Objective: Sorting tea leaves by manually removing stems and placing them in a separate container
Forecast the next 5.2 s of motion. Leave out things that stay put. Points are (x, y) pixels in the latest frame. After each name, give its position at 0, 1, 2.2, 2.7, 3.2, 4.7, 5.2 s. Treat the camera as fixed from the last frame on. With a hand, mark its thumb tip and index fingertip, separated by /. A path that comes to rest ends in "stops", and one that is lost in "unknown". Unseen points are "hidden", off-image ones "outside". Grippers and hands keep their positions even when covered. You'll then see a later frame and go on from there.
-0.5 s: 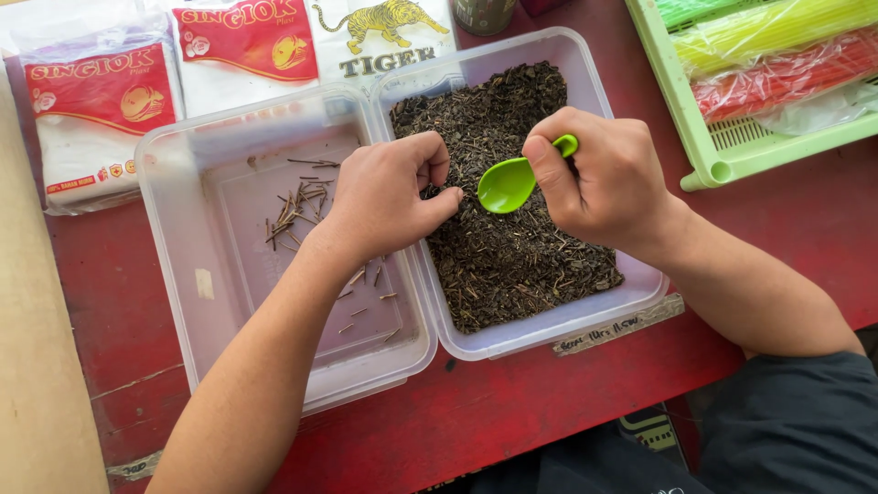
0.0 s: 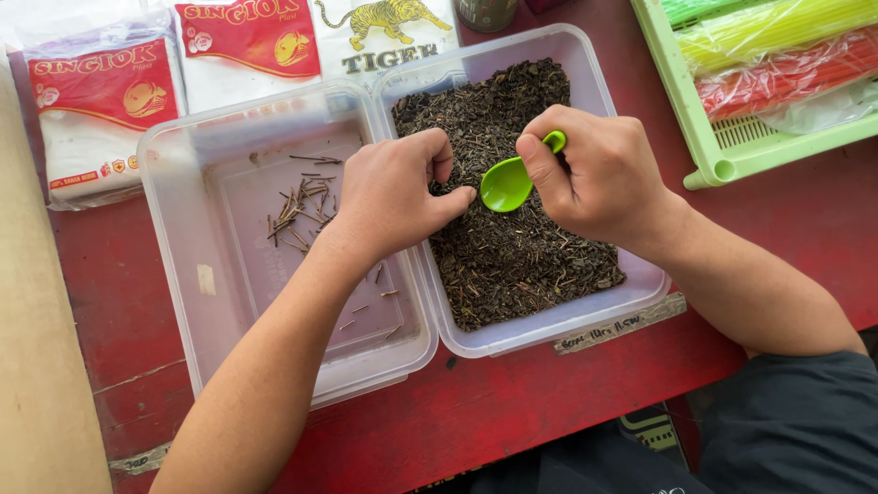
green plastic spoon: (516, 177) (516, 141) (530, 136) (526, 146) (528, 157) (523, 172) (509, 181)
left hand: (465, 195)/(437, 181) (471, 180)/(451, 182) (458, 187)/(454, 181) (451, 163)/(459, 161) (452, 158)/(458, 153) (444, 188)/(437, 188) (445, 195)/(429, 192)
right hand: (526, 130)/(527, 157) (550, 108)/(541, 119) (551, 156)/(538, 142) (559, 161)/(538, 144) (550, 169)/(537, 156) (540, 159)/(537, 159) (537, 186)/(528, 173)

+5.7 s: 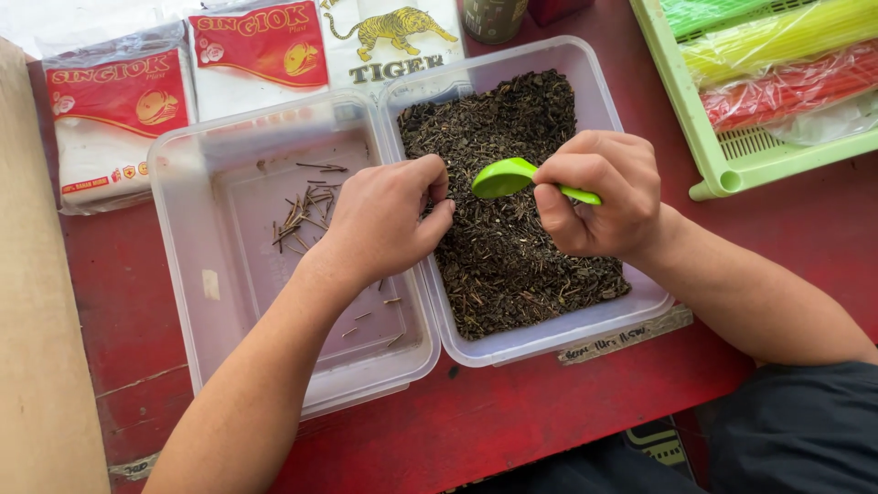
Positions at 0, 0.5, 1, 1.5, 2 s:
green plastic spoon: (521, 177) (506, 170) (521, 167) (543, 200) (523, 189)
right hand: (535, 181)/(535, 176) (529, 174)/(521, 164) (541, 174)/(526, 162) (549, 198)/(551, 185) (548, 204)/(538, 185)

